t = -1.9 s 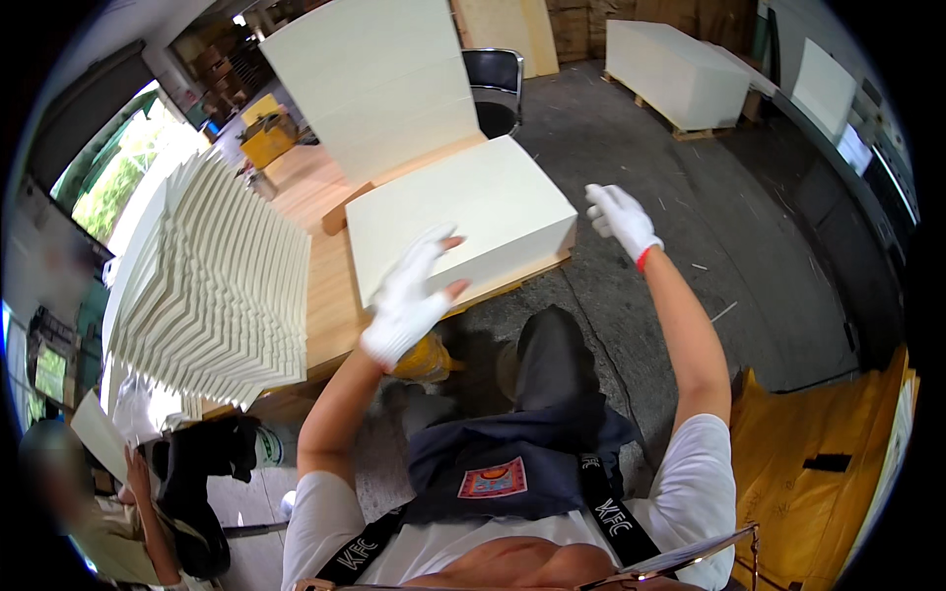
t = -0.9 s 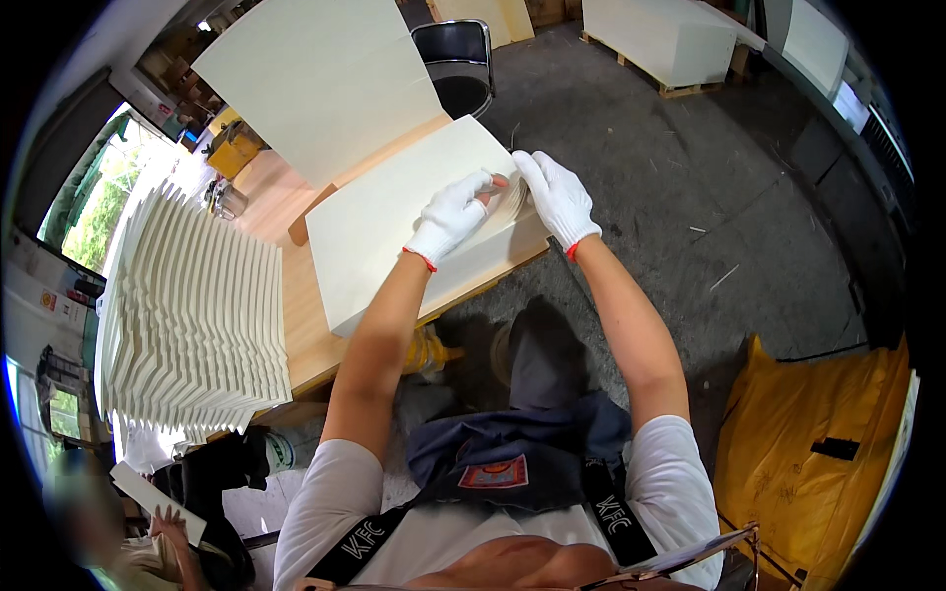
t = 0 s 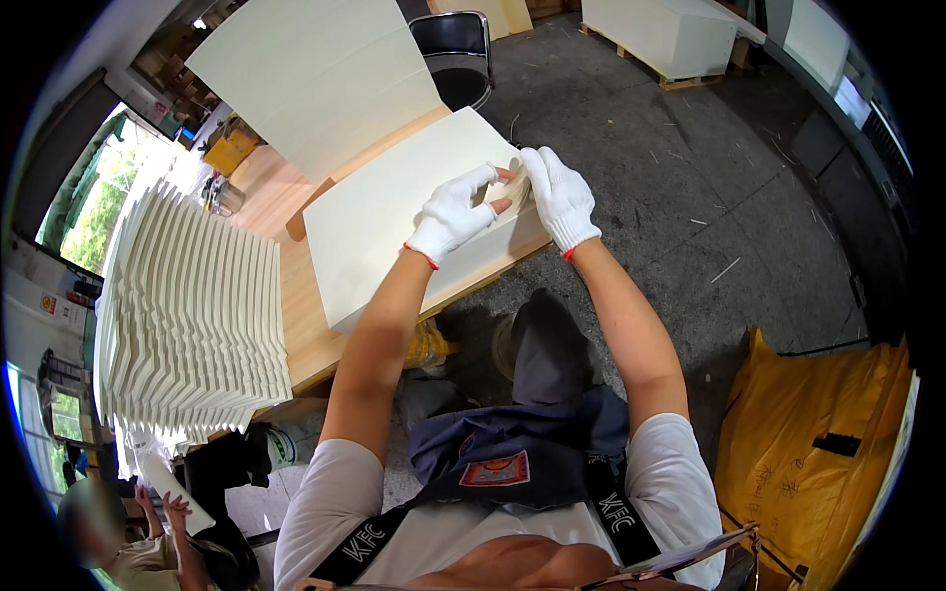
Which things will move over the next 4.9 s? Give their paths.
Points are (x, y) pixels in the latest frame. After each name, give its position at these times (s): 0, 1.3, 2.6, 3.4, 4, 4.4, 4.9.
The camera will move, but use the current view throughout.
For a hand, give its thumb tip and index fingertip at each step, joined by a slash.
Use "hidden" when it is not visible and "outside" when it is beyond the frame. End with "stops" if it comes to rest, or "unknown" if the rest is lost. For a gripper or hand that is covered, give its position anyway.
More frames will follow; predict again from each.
left hand: (506, 203)/(507, 178) (509, 203)/(506, 184) (510, 200)/(511, 176) (510, 198)/(513, 180) (513, 201)/(515, 183) (511, 200)/(512, 185) (508, 210)/(529, 183)
right hand: (531, 174)/(523, 156) (529, 170)/(528, 156) (533, 162)/(537, 176) (535, 166)/(537, 171) (535, 166)/(538, 171) (536, 166)/(538, 169) (548, 165)/(556, 177)

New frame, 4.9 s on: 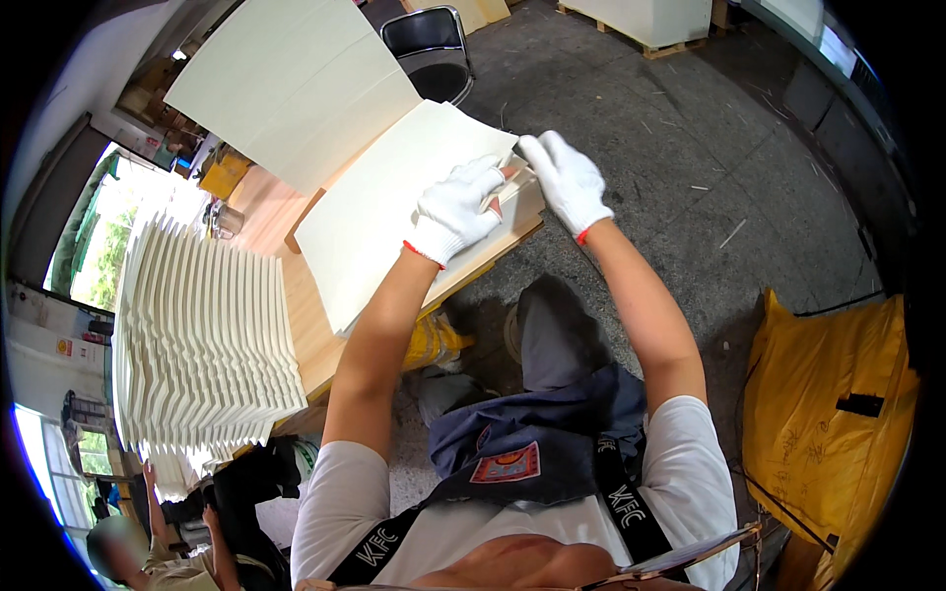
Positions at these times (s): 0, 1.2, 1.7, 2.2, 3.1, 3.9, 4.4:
batch of white paper sheets: (399, 199) (391, 195) (391, 197) (390, 197) (391, 196) (388, 197) (381, 193)
left hand: (492, 197)/(509, 167) (492, 191)/(489, 167) (491, 191)/(492, 170) (489, 186)/(492, 168) (486, 184)/(492, 168) (487, 194)/(492, 166) (484, 182)/(484, 164)
right hand: (526, 146)/(538, 157) (512, 148)/(511, 152) (512, 149)/(510, 150) (511, 150)/(512, 151) (512, 151)/(518, 160) (506, 198)/(515, 189) (508, 215)/(501, 189)

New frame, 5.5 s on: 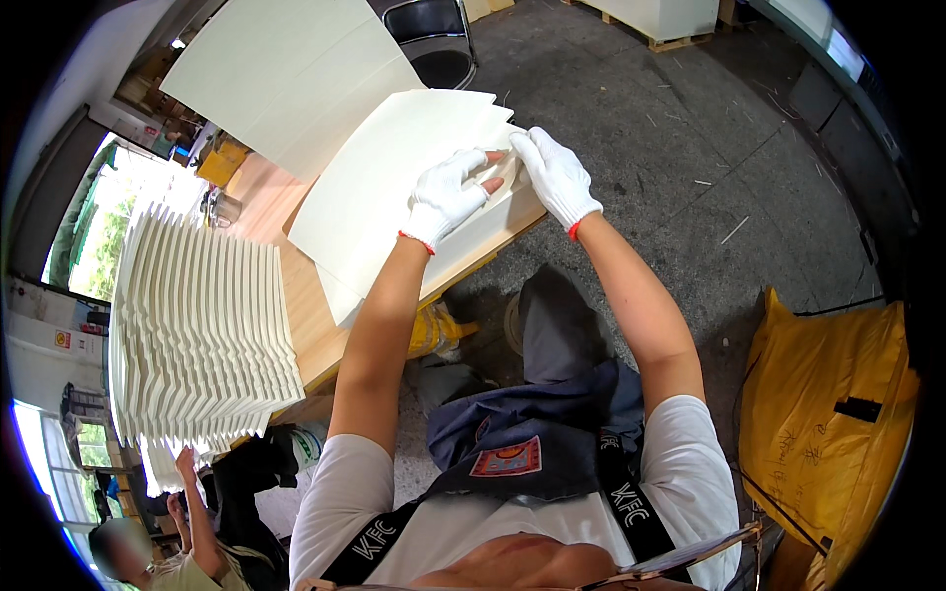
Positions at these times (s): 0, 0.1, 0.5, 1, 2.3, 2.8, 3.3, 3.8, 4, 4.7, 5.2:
batch of white paper sheets: (384, 177) (384, 178) (384, 179) (385, 178) (385, 179) (382, 179) (380, 190) (391, 209) (443, 252) (106, 327) (106, 327)
left hand: (495, 180)/(494, 158) (494, 179)/(494, 157) (497, 183)/(495, 163) (496, 183)/(499, 166) (490, 180)/(502, 158) (499, 188)/(505, 165) (475, 195)/(474, 169) (414, 327)/(416, 317) (367, 340)/(407, 305) (167, 433)/(154, 414) (101, 357)/(99, 349)
right hand: (517, 139)/(523, 150) (517, 139)/(522, 150) (519, 139)/(522, 148) (519, 142)/(524, 148) (524, 156)/(537, 155) (528, 151)/(538, 162) (485, 154)/(475, 157) (439, 221)/(440, 217) (531, 267)/(525, 256) (178, 282)/(191, 263) (97, 275)/(122, 268)

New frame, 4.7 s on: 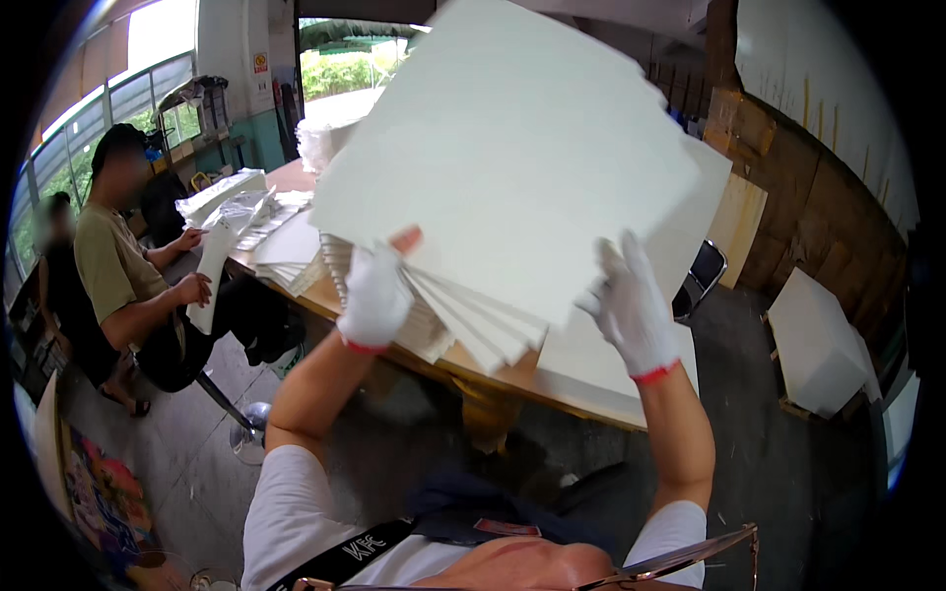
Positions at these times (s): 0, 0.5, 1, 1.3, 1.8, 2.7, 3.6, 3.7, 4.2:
batch of white paper sheets: (506, 165) (420, 136) (421, 138) (418, 139) (404, 126) hidden hidden hidden hidden
left hand: (397, 245)/(403, 224) (386, 134)/(385, 128) (380, 132)/(384, 134) (371, 136)/(372, 137) (372, 137)/(364, 134) (642, 404)/(658, 383) (667, 387)/(680, 382) (668, 390)/(680, 384) (671, 394)/(684, 381)
right hand: (602, 251)/(584, 244) (480, 122)/(478, 143) (609, 263)/(592, 276) (618, 294)/(597, 305) (619, 311)/(596, 319) (708, 404)/(700, 419) (704, 377)/(691, 393) (704, 380)/(691, 391) (701, 389)/(696, 384)

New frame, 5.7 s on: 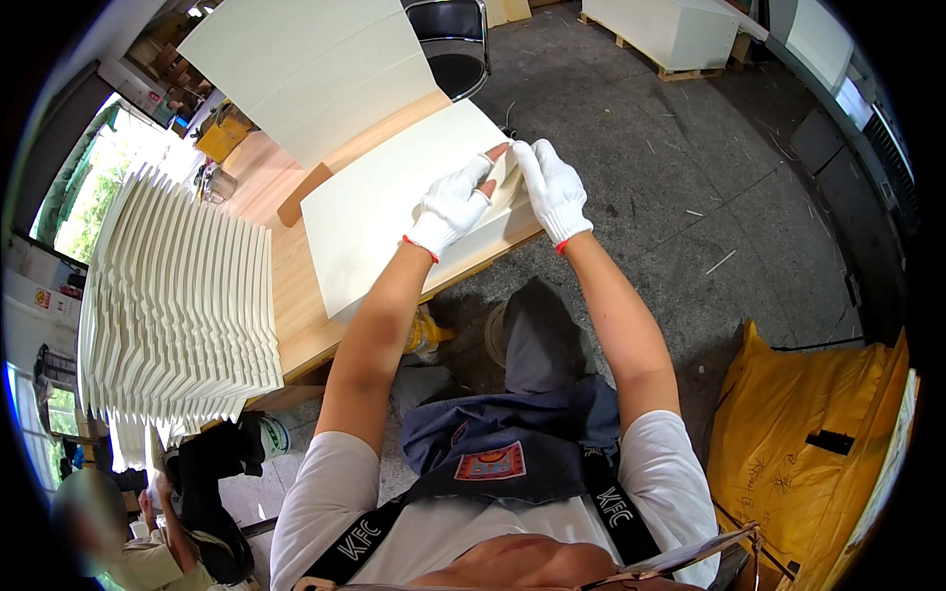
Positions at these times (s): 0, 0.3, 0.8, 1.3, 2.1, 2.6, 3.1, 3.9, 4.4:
left hand: (495, 184)/(502, 170) (502, 198)/(502, 178) (497, 202)/(514, 174) (499, 188)/(506, 166) (499, 191)/(508, 176) (501, 191)/(509, 176) (499, 185)/(509, 173) (506, 199)/(517, 182) (507, 201)/(521, 182)
right hand: (526, 162)/(521, 154) (520, 156)/(526, 158) (533, 182)/(558, 189) (521, 164)/(531, 170) (532, 159)/(531, 167) (529, 158)/(536, 174) (534, 154)/(535, 171) (535, 177)/(549, 181) (537, 186)/(555, 189)

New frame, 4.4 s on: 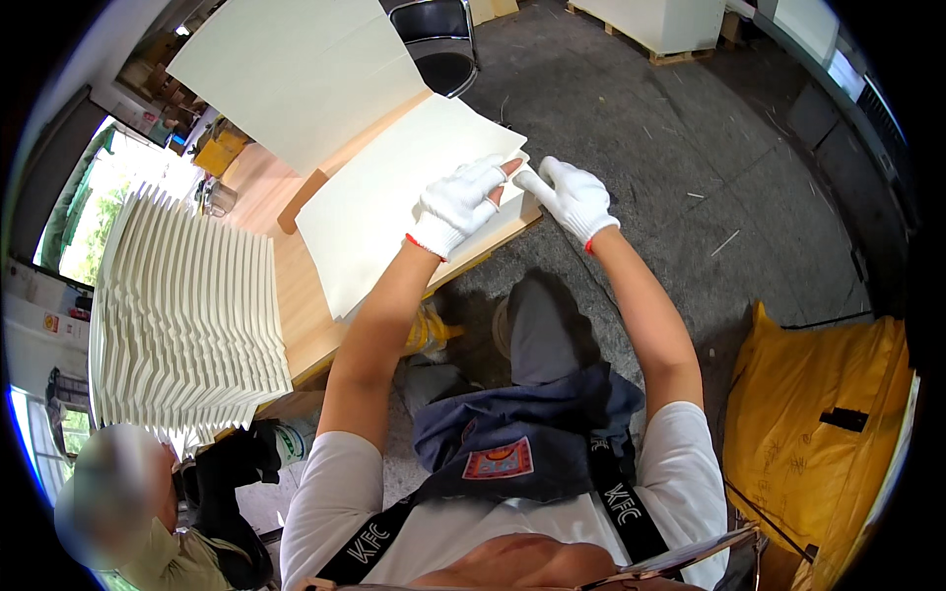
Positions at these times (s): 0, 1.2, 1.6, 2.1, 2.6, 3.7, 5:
right hand: (529, 177)/(548, 178) (523, 151)/(521, 158) (522, 154)/(521, 155) (521, 154)/(525, 160) (520, 154)/(526, 161) (521, 184)/(544, 182) (522, 154)/(524, 158)

